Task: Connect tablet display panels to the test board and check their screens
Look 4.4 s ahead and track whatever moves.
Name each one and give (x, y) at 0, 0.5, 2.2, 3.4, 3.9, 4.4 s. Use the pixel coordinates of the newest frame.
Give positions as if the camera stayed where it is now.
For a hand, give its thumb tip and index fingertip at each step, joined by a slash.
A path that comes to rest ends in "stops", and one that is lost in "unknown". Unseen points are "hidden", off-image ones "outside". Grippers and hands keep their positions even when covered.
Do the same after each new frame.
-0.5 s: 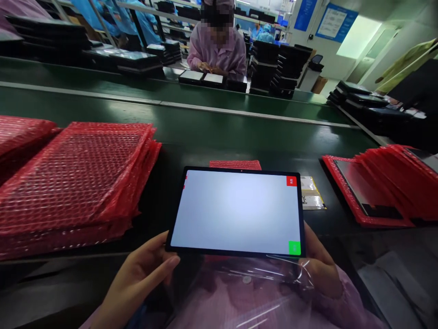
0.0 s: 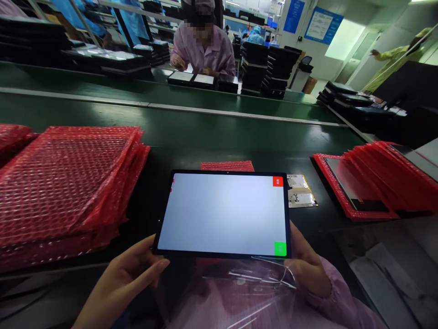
tablet display panel: (223, 214) (222, 215) (221, 226) (243, 223) hidden hidden
clear protective film: (226, 292) (225, 290) (232, 281) (237, 284) (241, 273) (225, 262)
right hand: (284, 268)/(274, 216) (284, 266)/(274, 217) (286, 282)/(278, 232) unknown

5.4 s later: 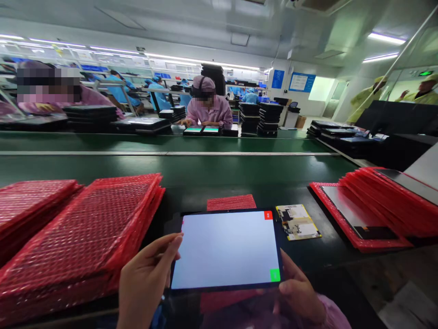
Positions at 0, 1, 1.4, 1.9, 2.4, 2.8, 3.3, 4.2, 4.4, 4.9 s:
tablet display panel: (227, 249) (219, 243) (221, 242) (222, 242) (232, 220) (232, 237) stops
orange flex ribbon cable: hidden (269, 219) (269, 219) (269, 219) (258, 208) (243, 220) (246, 218) (243, 221) stops
blue pen: hidden (273, 238) (273, 238) (273, 238) (273, 238) (273, 238) (273, 238) (267, 248) (258, 252) (258, 253)
left hand: (183, 238)/(181, 239) (195, 233)/(193, 235) (194, 234)/(193, 234) (197, 235)/(193, 231) (196, 231)/(197, 225) (218, 237)/(219, 230) (234, 250)/(235, 235) (214, 231)/(216, 223) (212, 223)/(214, 223) (212, 230)/(214, 231)
right hand: (279, 293)/(273, 247) (239, 259)/(227, 246) (295, 211)/(289, 208) (295, 212)/(289, 208) (272, 250)/(263, 239) (242, 276)/(240, 260) (236, 279)/(234, 265) (270, 248)/(271, 235) (253, 256)/(254, 244) (251, 259)/(255, 246)

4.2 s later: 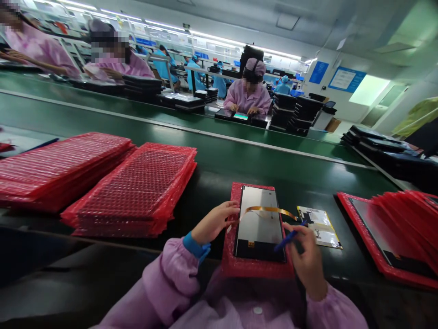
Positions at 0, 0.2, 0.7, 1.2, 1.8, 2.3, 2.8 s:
blue pen: (286, 240) (274, 242) (274, 242) (284, 245) (288, 241) (270, 243) (290, 243)
left hand: (240, 211)/(240, 204) (238, 204)/(239, 204) (238, 209)/(239, 211) (251, 223)/(244, 219) (240, 224)/(238, 219) (237, 229)/(237, 219) (236, 228)/(237, 223)
right hand: (290, 242)/(292, 230) (268, 243)/(272, 233) (266, 245)/(272, 235) (271, 246)/(280, 230) (277, 233)/(272, 236) (255, 232)/(260, 247) (271, 232)/(272, 240)

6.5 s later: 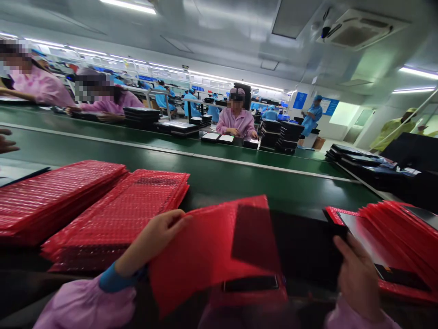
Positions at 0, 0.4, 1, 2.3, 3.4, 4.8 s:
tablet display panel: hidden (311, 225) (247, 241) stops
orange flex ribbon cable: hidden hidden (311, 228) (311, 228) (262, 237) (257, 235)
red bubble wrap sleeve: (212, 249) (249, 243) (251, 248) stops
left hand: (193, 219)/(186, 229) (227, 252)/(229, 243) (227, 251)/(232, 250) (231, 293)/(225, 246) (245, 270)/(241, 249) (234, 286)/(241, 280)

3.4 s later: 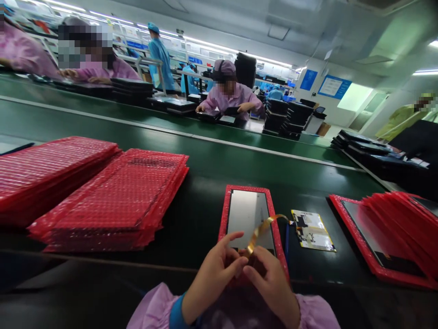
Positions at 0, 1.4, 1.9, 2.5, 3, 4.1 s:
orange flex ribbon cable: (266, 225) (259, 222) (255, 223) (254, 223) (256, 225) (250, 224)
left hand: (247, 257)/(243, 235) (235, 268)/(242, 263) (237, 266)/(243, 266) (237, 265)/(242, 265) (237, 265)/(243, 253) (236, 263)/(229, 231)
right hand: (244, 268)/(244, 271) (244, 243)/(243, 242) (243, 244)/(240, 244) (243, 245)/(240, 244) (242, 246)/(240, 247) (247, 262)/(254, 236)

